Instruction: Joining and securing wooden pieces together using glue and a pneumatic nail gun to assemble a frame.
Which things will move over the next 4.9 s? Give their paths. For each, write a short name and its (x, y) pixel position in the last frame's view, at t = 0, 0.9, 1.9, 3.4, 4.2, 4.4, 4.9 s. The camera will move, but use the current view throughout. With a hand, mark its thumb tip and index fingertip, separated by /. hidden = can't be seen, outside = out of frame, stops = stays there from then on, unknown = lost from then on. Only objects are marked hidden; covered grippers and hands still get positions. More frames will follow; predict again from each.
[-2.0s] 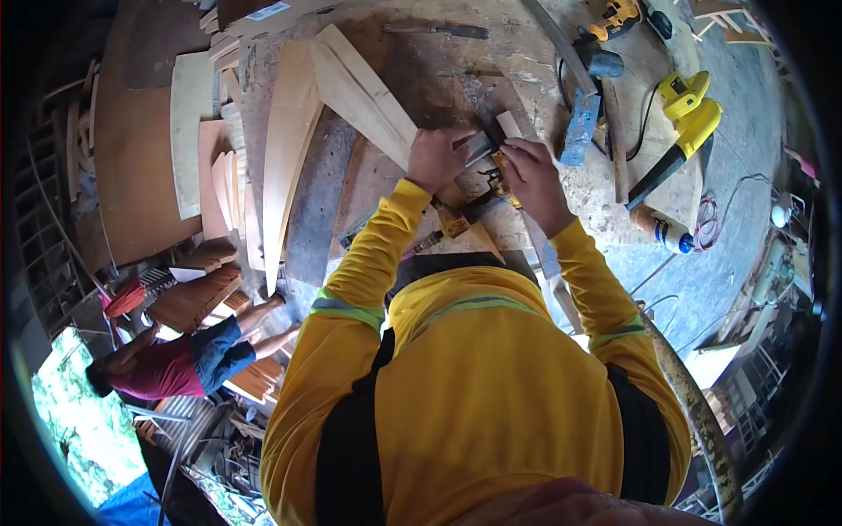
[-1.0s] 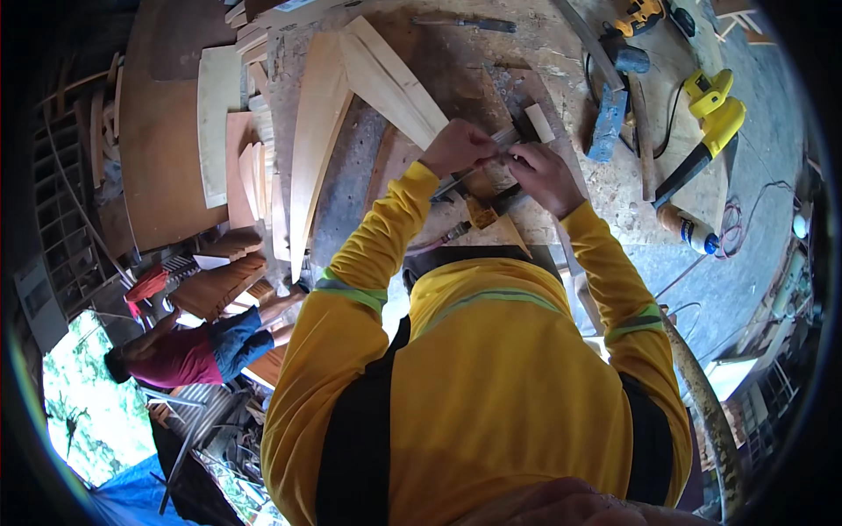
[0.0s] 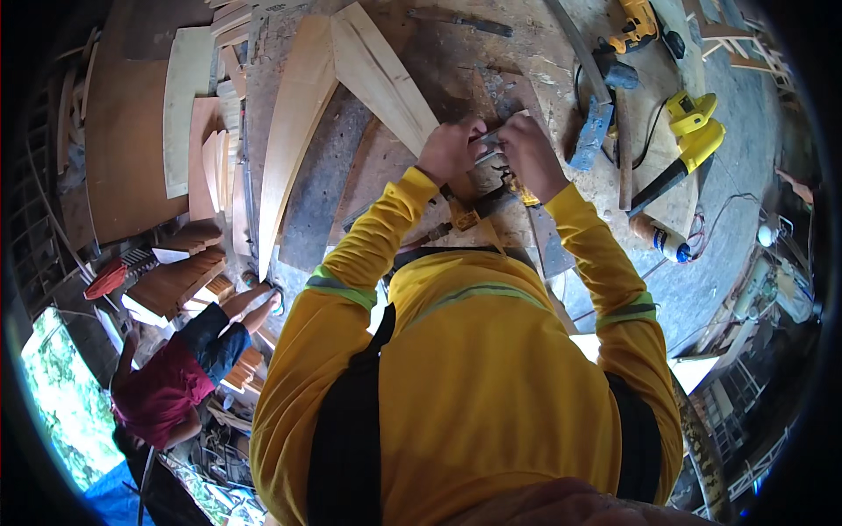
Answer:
yellow pneumatic nail gun: (489, 188) (510, 189) (486, 335) (565, 138) (511, 169) stops
V-shaped wooden frame: (335, 72) (335, 72) (335, 72) (352, 71) (330, 72) (269, 118) (206, 342)
left hand: (484, 148)/(482, 143) (504, 149)/(501, 145) (395, 307)/(409, 217) (331, 65)/(309, 45) (152, 144)/(128, 53) (144, 230)/(102, 147) (204, 381)/(145, 335)
right hand: (507, 152)/(498, 139) (511, 204)/(500, 195) (521, 247)/(494, 206) (580, 123)/(571, 124) (383, 178)/(442, 95) (369, 211)/(420, 112) (212, 389)/(154, 333)

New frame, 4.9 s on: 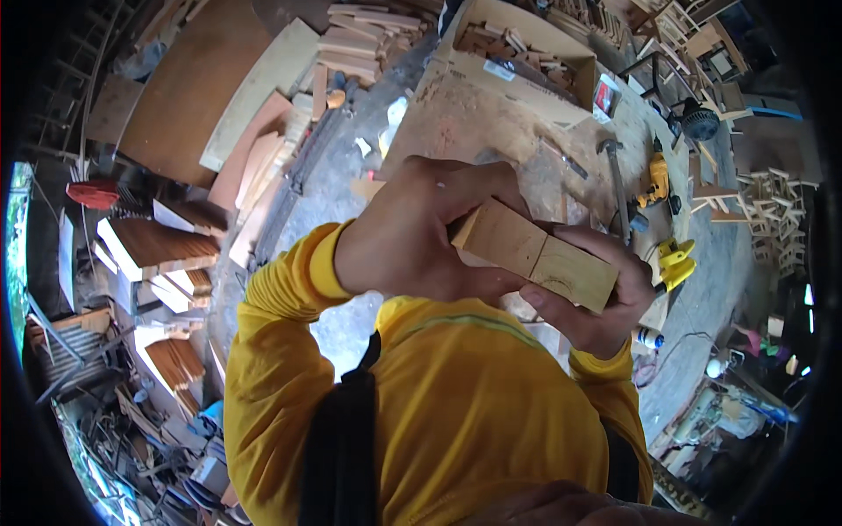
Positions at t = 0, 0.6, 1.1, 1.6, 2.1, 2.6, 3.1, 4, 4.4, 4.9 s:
yellow pneumatic nail gun: (629, 224) (629, 224) (629, 224) (629, 224) (629, 224) (587, 253) (607, 254) (801, 260) (802, 342) hidden
V-shaped wooden frame: (537, 256) (535, 351) (561, 369) (576, 377) (528, 320) (569, 315) (583, 360) (682, 269) (663, 272) (645, 273)
left hand: (506, 292)/(512, 220) (505, 351)/(511, 307) (532, 370)/(539, 326) (538, 376)/(557, 339) (512, 356)/(523, 286) (554, 331)/(568, 274) (548, 371)/(570, 328) (639, 272)/(659, 205) (653, 271)/(668, 210) (645, 271)/(685, 207)
right hand: (518, 298)/(561, 220) (523, 360)/(570, 313) (542, 373)/(589, 322) (556, 381)/(623, 319) (655, 269)/(659, 259) (589, 251)/(585, 251) (604, 254)/(605, 252) unknown

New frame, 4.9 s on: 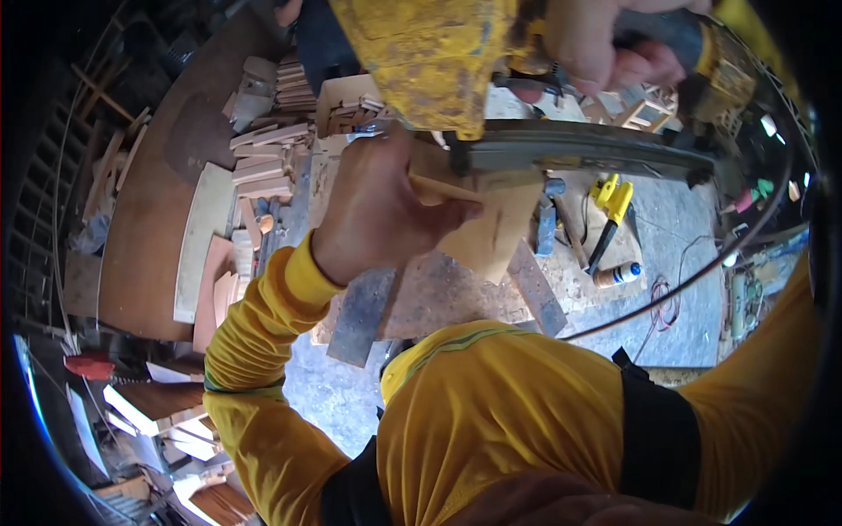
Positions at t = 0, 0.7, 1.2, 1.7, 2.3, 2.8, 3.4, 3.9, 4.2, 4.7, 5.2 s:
yellow pneumatic nail gun: (513, 79) (532, 185) (503, 218) stops
V-shaped wooden frame: (476, 210) (454, 230) (449, 208) (420, 198) (429, 205) (429, 177) (478, 119) (504, 41) (461, 75) (444, 192) (453, 293)
left hand: (470, 208)/(456, 138) (452, 248)/(405, 193) (463, 189)/(417, 133) (412, 145)/(373, 111) (432, 157)/(375, 113) (414, 149)/(362, 66) (372, 286)/(344, 178) (531, 137)/(509, 30) (487, 113)/(484, 54) (430, 234)/(425, 192) (185, 271)/(188, 212)
right hand: (603, 112)/(586, 106) (531, 200)/(538, 194) (537, 212)/(539, 181) (685, 363)/(697, 364) (651, 295)/(654, 259) (474, 159)/(445, 127) (533, 98)/(514, 91) (561, 66)/(523, 40) (494, 83)/(461, 75) (520, 180)/(526, 134) (536, 259)/(540, 241)

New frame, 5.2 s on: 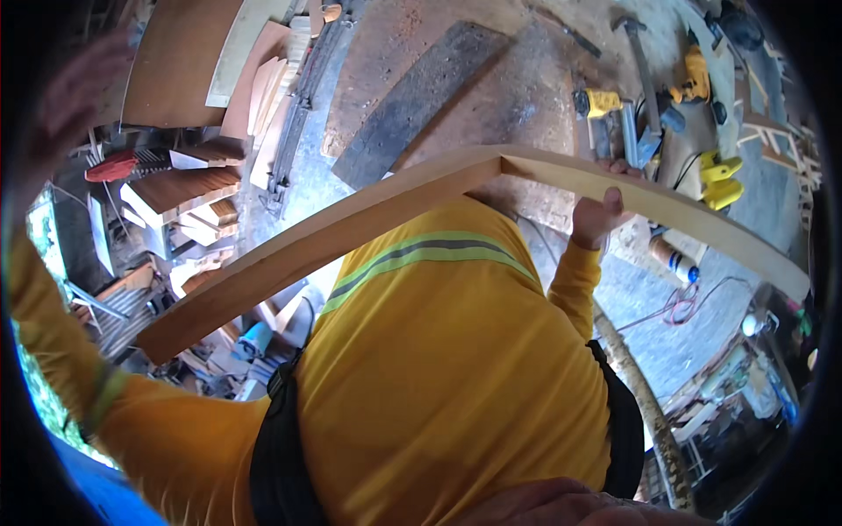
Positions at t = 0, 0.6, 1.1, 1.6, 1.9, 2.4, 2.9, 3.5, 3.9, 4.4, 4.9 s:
V-shaped wooden frame: (497, 164) (489, 152) (489, 145) (496, 144) (494, 147) (492, 146) (505, 158) (507, 163) stops
left hand: (113, 117)/(135, 36) (461, 185)/(472, 188) (474, 200)/(466, 196) (478, 192)/(472, 189) (480, 187)/(468, 187) (478, 178)/(479, 184) (581, 98)/(598, 96) (605, 121)/(613, 134) (606, 120)/(612, 142) (616, 125)/(628, 138) (608, 115)/(618, 141)
right hand: (616, 191)/(631, 170) (618, 170)/(628, 137) (620, 131)/(666, 136) (579, 123)/(625, 117) (577, 126)/(622, 116) (582, 129)/(625, 120) (584, 125)/(626, 118) (586, 128)/(626, 117) (592, 131)/(609, 125) (592, 137)/(625, 121) (623, 173)/(651, 167)

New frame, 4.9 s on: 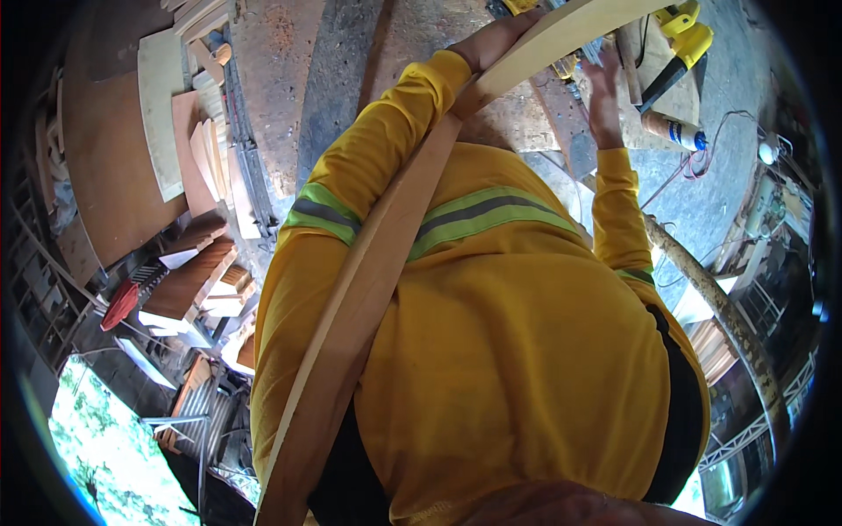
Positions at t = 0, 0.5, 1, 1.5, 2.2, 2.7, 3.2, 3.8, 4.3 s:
yellow pneumatic nail gun: (559, 59) (559, 59) (558, 13) (654, 76) (525, 150) (514, 144) (505, 142) (494, 143) (569, 163)
V-shaped wooden frame: (455, 116) (457, 114) (468, 113) (457, 115) (469, 118) (475, 115) (477, 114) (479, 113) (459, 111)
left hand: (536, 12)/(561, 35) (534, 14)/(551, 32) (549, 17)/(564, 37) (544, 24)/(561, 33) (552, 17)/(565, 32) (561, 12)/(568, 34) (562, 12)/(568, 34) (563, 15)/(573, 38) (531, 9)/(551, 19)
right hand: (583, 66)/(609, 46) (555, 76)/(579, 48) (526, 29)/(532, 12) (656, 82)/(659, 85) (545, 187)/(539, 159) (537, 180)/(525, 149) (531, 178)/(513, 146) (529, 180)/(510, 149) (559, 201)/(566, 165)

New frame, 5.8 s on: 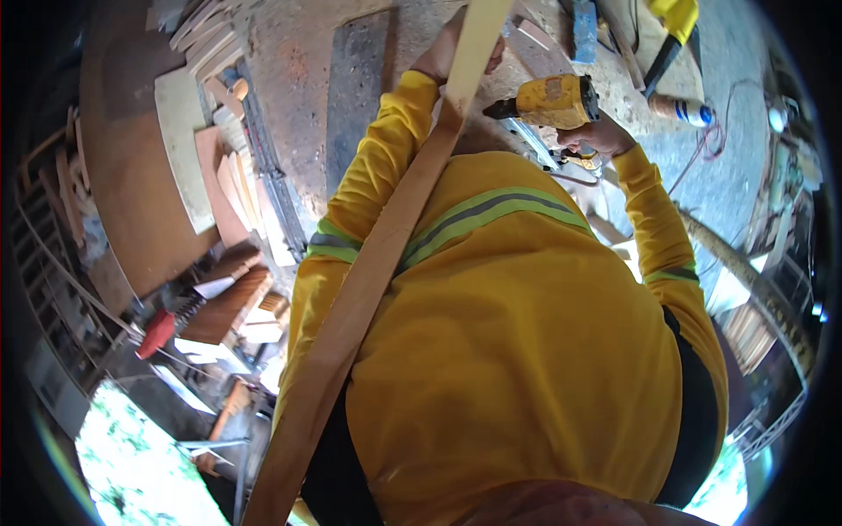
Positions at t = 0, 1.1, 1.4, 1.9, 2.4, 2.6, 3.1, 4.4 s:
yellow pneumatic nail gun: (550, 116) (561, 20) (538, 69) (538, 69) (538, 69) (538, 69) (538, 69) hidden
V-shaped wooden frame: (447, 129) (477, 153) (470, 125) (411, 71) outside (462, 35) (441, 146) (399, 171)
left hand: (471, 18)/(489, 45) (536, 46)/(557, 60) outside outside outside (300, 160)/(180, 124) (326, 391)/(234, 380) (327, 351)/(232, 322)
right hand: (560, 144)/(561, 135) (540, 27)/(558, 15) (503, 75)/(481, 58) (429, 116)/(446, 48) outside unknown

